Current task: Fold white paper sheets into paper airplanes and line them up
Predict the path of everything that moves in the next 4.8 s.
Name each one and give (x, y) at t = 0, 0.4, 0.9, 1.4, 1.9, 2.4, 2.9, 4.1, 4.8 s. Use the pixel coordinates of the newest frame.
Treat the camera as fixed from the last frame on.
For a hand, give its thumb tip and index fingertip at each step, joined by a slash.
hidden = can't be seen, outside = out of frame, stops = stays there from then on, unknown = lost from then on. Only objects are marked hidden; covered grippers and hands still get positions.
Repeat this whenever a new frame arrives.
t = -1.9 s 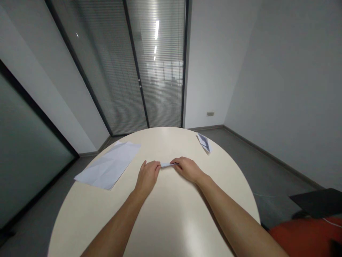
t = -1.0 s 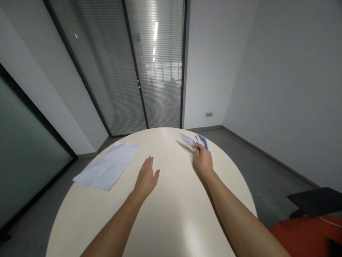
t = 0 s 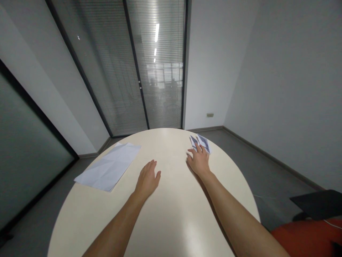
white paper sheet: (110, 166) (110, 166) (109, 166) (113, 164) (138, 164) (151, 180) (159, 190) (164, 208) (161, 195)
left hand: (158, 171)/(157, 162) (132, 169)/(128, 162) (125, 167)/(123, 167) (123, 162)/(122, 163) (150, 173)/(150, 177) (153, 176)/(154, 167) (163, 196)/(165, 176) (162, 202)/(171, 183) (160, 184)/(161, 173)
right hand: (189, 156)/(188, 151) (173, 166)/(169, 161) (176, 168)/(171, 163) (175, 169)/(170, 165) (167, 167)/(162, 156) (168, 171)/(164, 165) (160, 170)/(157, 165) (162, 169)/(161, 163) (157, 173)/(155, 164)

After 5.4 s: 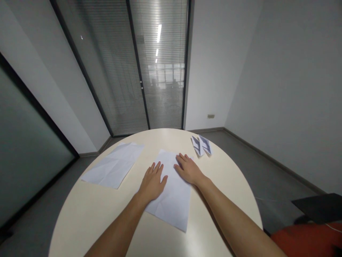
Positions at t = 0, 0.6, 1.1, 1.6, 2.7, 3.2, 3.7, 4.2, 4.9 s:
white paper sheet: (170, 186) (168, 180) (168, 178) (168, 176) (164, 167) (164, 166) (165, 167) (167, 168) (174, 167)
stack of white paper: (114, 166) (114, 166) (114, 166) (114, 166) (114, 166) (114, 166) (114, 166) (114, 166) (122, 164)
left hand: (166, 176)/(164, 165) (161, 172)/(158, 164) (165, 177)/(164, 166) (166, 178)/(164, 166) (164, 177)/(164, 166) (163, 175)/(161, 163) (162, 174)/(162, 164) (163, 173)/(159, 163) (159, 165)/(149, 158)
right hand: (176, 165)/(177, 156) (170, 175)/(169, 162) (170, 176)/(169, 162) (170, 174)/(169, 164) (170, 173)/(173, 160) (167, 176)/(167, 163) (166, 178)/(171, 161) (168, 180)/(173, 162) (176, 178)/(177, 162)

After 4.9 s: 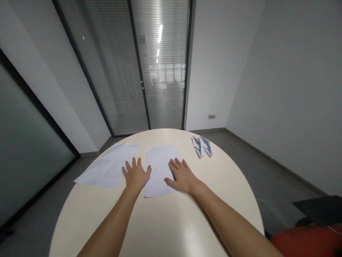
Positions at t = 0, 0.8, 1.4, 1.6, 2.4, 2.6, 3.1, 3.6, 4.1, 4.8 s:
white paper sheet: (163, 168) (169, 173) (170, 174) (170, 173) (167, 169) (166, 168) (164, 165) (171, 174) (172, 189) (169, 195)
left hand: (148, 166)/(139, 159) (163, 178)/(161, 167) (161, 173)/(162, 166) (163, 175)/(164, 167) (163, 177)/(165, 167) (163, 176)/(164, 166) (162, 174)/(164, 167) (169, 188)/(172, 176) (163, 174)/(165, 170) (161, 175)/(162, 166)
right hand: (164, 180)/(168, 163) (169, 174)/(171, 162) (166, 180)/(168, 163) (167, 177)/(169, 162) (168, 174)/(169, 162) (169, 173)/(169, 162) (167, 175)/(168, 162) (170, 168)/(168, 163) (168, 178)/(161, 173) (173, 169)/(174, 159)

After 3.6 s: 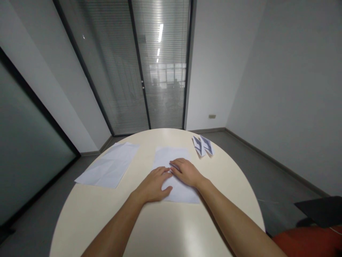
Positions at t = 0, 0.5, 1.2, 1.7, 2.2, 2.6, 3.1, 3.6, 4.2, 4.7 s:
white paper sheet: (173, 173) (174, 189) (171, 195) (172, 178) (167, 166) (164, 163) (164, 161) stops
left hand: (170, 188)/(173, 176) (164, 174)/(167, 170) (162, 175)/(163, 165) (167, 180)/(169, 171) (164, 176)/(166, 168) (165, 177)/(164, 166) (163, 174)/(164, 167) (163, 178)/(165, 175) (158, 171)/(159, 171) (156, 166)/(154, 158)
right hand: (171, 168)/(169, 163) (170, 178)/(162, 173) (175, 169)/(176, 159) (173, 171)/(173, 161) (168, 180)/(168, 164) (169, 178)/(166, 169) (169, 186)/(165, 170) (170, 180)/(168, 169) (177, 166)/(180, 171) (179, 160)/(182, 166)

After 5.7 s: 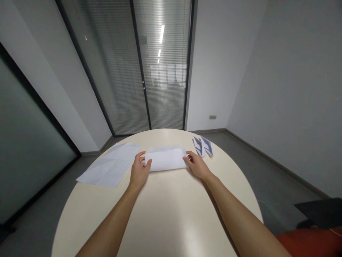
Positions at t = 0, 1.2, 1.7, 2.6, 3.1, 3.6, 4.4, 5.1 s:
white paper sheet: (166, 158) (165, 164) (167, 167) (171, 176) (172, 176) (170, 168) stops
left hand: (152, 159)/(146, 152) (149, 162)/(142, 154) (159, 173)/(157, 159) (171, 182)/(166, 165) (168, 179)/(166, 165) (166, 173)/(164, 162) (163, 171)/(164, 164) (164, 173)/(164, 166)
right hand: (184, 157)/(183, 156) (183, 160)/(183, 152) (182, 164)/(180, 155) (174, 167)/(174, 158) (178, 167)/(179, 157) (174, 171)/(178, 158) (177, 169)/(179, 158) (182, 164)/(178, 160)

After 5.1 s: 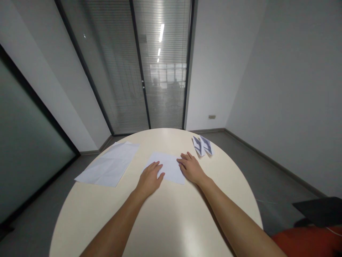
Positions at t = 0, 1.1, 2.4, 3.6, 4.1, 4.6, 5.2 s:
right hand: (180, 164)/(177, 160) (171, 177)/(171, 162) (170, 188)/(167, 166) (171, 187)/(167, 171) stops

